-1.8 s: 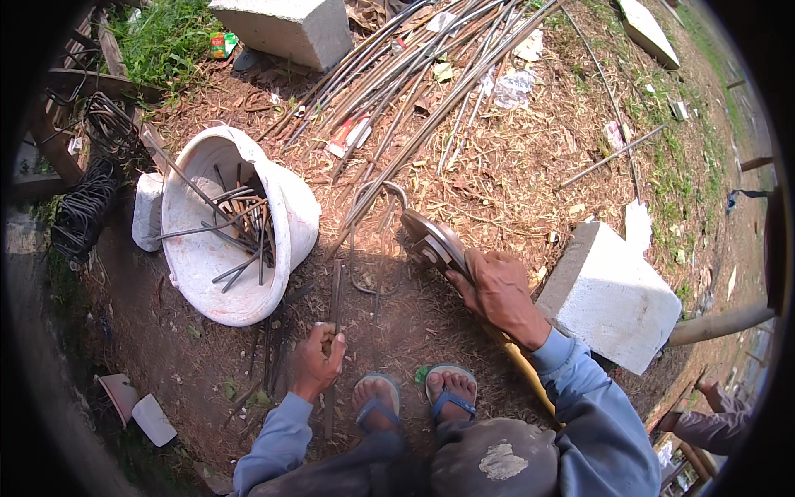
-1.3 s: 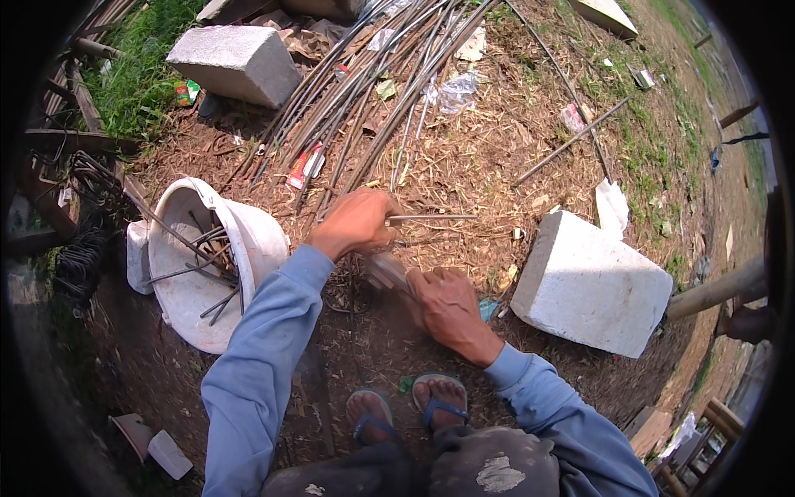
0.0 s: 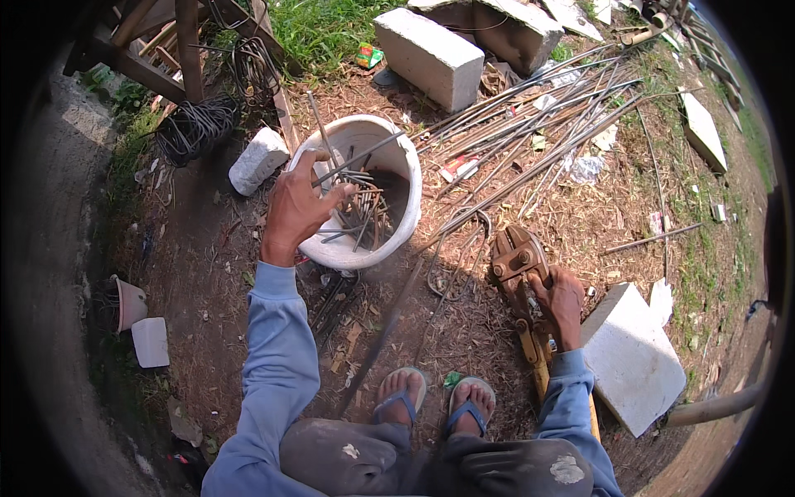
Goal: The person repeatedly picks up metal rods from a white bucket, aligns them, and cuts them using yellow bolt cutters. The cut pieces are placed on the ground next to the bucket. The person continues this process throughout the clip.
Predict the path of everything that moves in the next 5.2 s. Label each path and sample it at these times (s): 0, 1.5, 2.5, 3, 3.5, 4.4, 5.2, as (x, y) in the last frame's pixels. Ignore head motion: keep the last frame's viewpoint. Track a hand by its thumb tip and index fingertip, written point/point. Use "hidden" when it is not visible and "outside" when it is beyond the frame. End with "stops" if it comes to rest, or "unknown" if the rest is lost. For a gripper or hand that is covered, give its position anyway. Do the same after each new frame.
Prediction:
white bucket: (356, 193) (356, 193) (356, 193) (356, 193) (356, 193) (356, 193) (329, 159)
short gray metal rod: hidden (320, 163) (344, 155) (321, 191) (321, 191) (321, 191) (277, 161)
left hand: (342, 178)/(327, 171) (353, 161)/(346, 147) (346, 164)/(340, 164) (418, 290)/(393, 296) (441, 328)/(427, 323) (349, 219)/(324, 196) (319, 181)/(292, 171)

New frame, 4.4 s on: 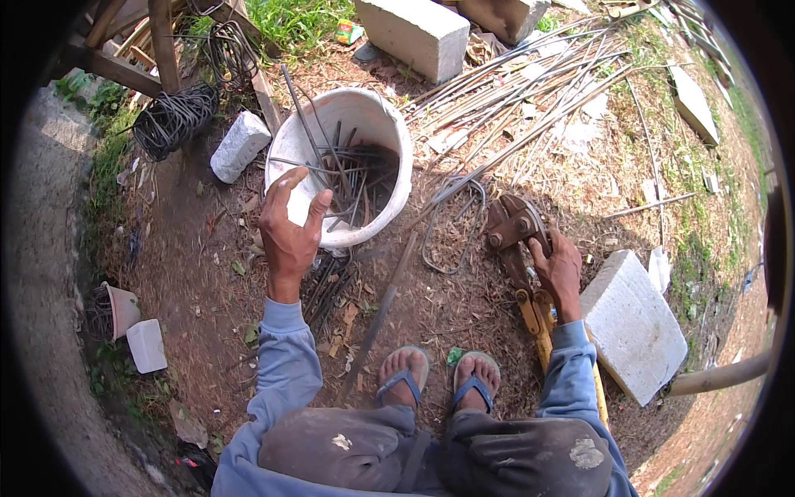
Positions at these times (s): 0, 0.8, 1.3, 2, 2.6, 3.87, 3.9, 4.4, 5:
white bucket: (339, 166) (307, 134) (301, 62) (312, 68) stops
short gray metal rod: (302, 165) (252, 142) (270, 61) (285, 80) stops
dark metal rod: hidden (380, 107) (380, 107) (364, 117) (399, 92) (331, 73) stops
short rusty rod piece: hidden hidden hidden hidden hidden (263, 170) (263, 170) (263, 170) (284, 168)
left hand: (331, 194)/(304, 172) (297, 158)/(269, 151) (308, 98)/(294, 91) (347, 139)/(344, 125) (391, 106)/(386, 116) (304, 229)/(294, 224) (297, 221)/(287, 216) (297, 196)/(295, 192) (314, 161)/(309, 157)

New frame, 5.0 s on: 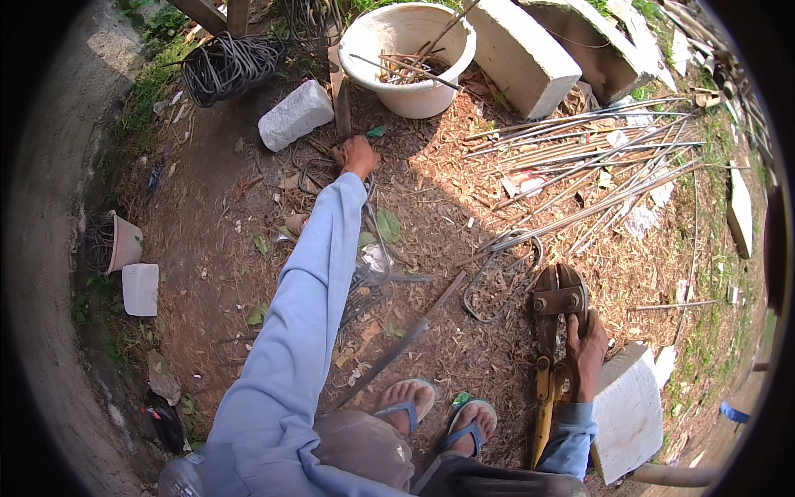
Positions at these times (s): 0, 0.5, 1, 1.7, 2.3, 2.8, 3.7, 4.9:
bundle of short cut rods: (358, 302) (358, 302) (358, 302) (358, 302) (336, 306) (332, 304) (337, 308) (344, 307)
short rusty rod piece: (338, 154) (328, 99) hidden hidden hidden hidden hidden hidden
left hand: (371, 155)/(365, 148) (317, 86)/(311, 89) (311, 129)/(309, 134) (305, 292)/(300, 288) (328, 308)/(323, 296) (335, 306)/(322, 297) (348, 311)/(341, 302) (350, 314)/(341, 305)

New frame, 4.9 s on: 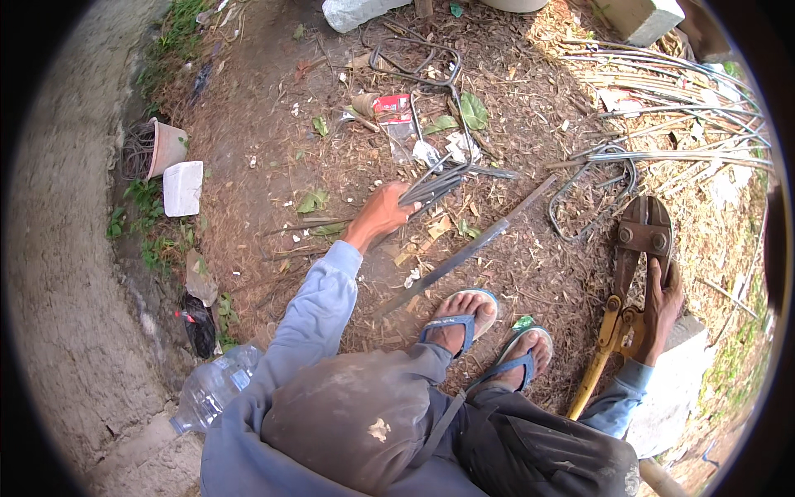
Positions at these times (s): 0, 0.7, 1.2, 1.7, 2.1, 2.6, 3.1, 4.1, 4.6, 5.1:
yellow bolt cutters: (626, 302) (627, 303) (627, 303) (627, 304) (628, 305) (630, 302) (629, 301) (637, 301) (634, 292) (642, 295)
bundle of short cut rods: (420, 193) (426, 193) (429, 201) (395, 197) (298, 223) (267, 286) (290, 298) (313, 305) stops
left hand: (419, 208)/(410, 198) (421, 213)/(410, 203) (421, 216)/(413, 202) (401, 212)/(397, 204) (300, 205)/(310, 208) (263, 273)/(265, 273) (269, 291)/(270, 296) (315, 305)/(318, 310) (295, 280)/(285, 268) (307, 244)/(301, 233)
right hand: (657, 262)/(661, 260) (658, 262)/(661, 263) (659, 262)/(661, 261) (656, 262)/(659, 261) (659, 262)/(663, 260) (659, 262)/(666, 254) (658, 259)/(667, 252) (664, 260)/(674, 250) (659, 251)/(665, 245) (666, 248)/(668, 243)

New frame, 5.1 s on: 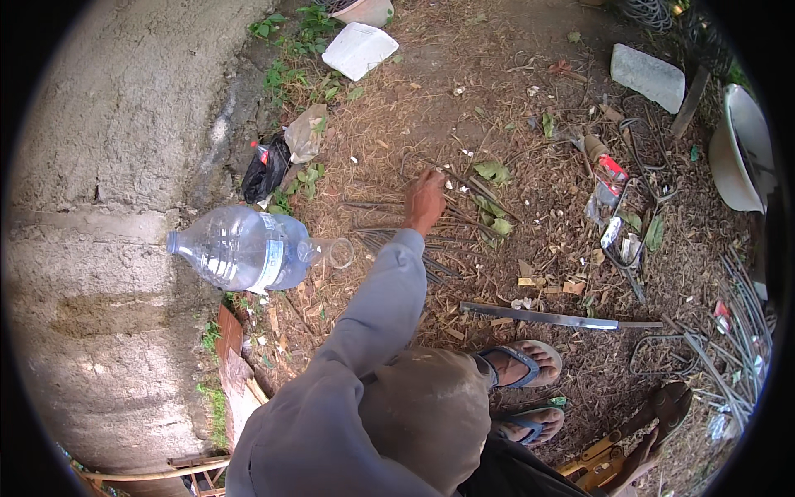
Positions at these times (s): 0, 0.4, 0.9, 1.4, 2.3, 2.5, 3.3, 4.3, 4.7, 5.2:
long flat metal strip: (565, 319) (565, 319) (565, 319) (568, 318) (602, 141) (624, 149) stops
left hand: (439, 193)/(443, 181) (432, 173)/(445, 158) (387, 167)/(392, 155) (540, 328)/(533, 309) (597, 155)/(593, 145) (554, 289)/(562, 289) (513, 298)/(526, 295) (554, 304)/(564, 297) (549, 307)/(560, 301) (549, 307)/(554, 298)

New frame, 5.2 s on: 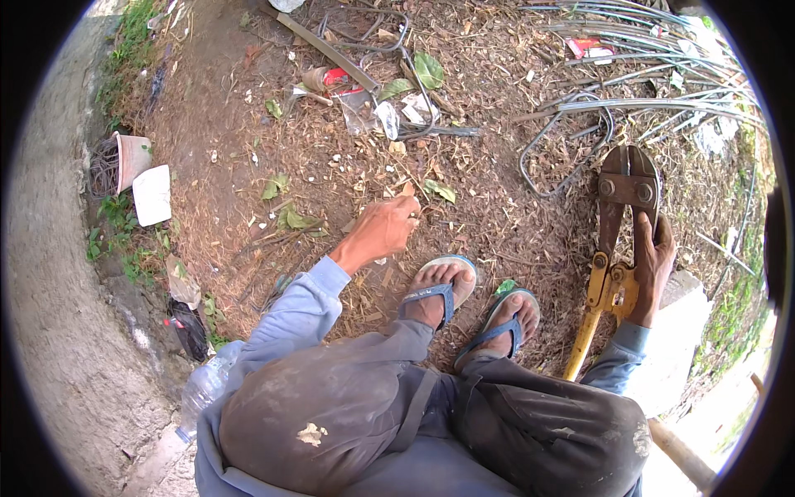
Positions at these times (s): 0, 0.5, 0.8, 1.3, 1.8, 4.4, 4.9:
yellow bolt cutters: (614, 260) (614, 259) (614, 261) (614, 260) (614, 261) (657, 264) (657, 264)
bent rebar loop: (565, 145) (565, 145) (565, 145) (565, 145) (565, 145) (560, 189) (328, 22)
left hand: (414, 225)/(410, 213) (449, 228)/(448, 218) (451, 234)/(447, 222) (442, 233)/(443, 217) (441, 242)/(440, 228) (399, 233)/(392, 230) (389, 225)/(390, 235)
right hand: (643, 215)/(642, 219) (644, 214)/(642, 217) (644, 214)/(642, 217) (641, 213)/(640, 216) (641, 213)/(641, 219) (465, 249)/(489, 254) outside

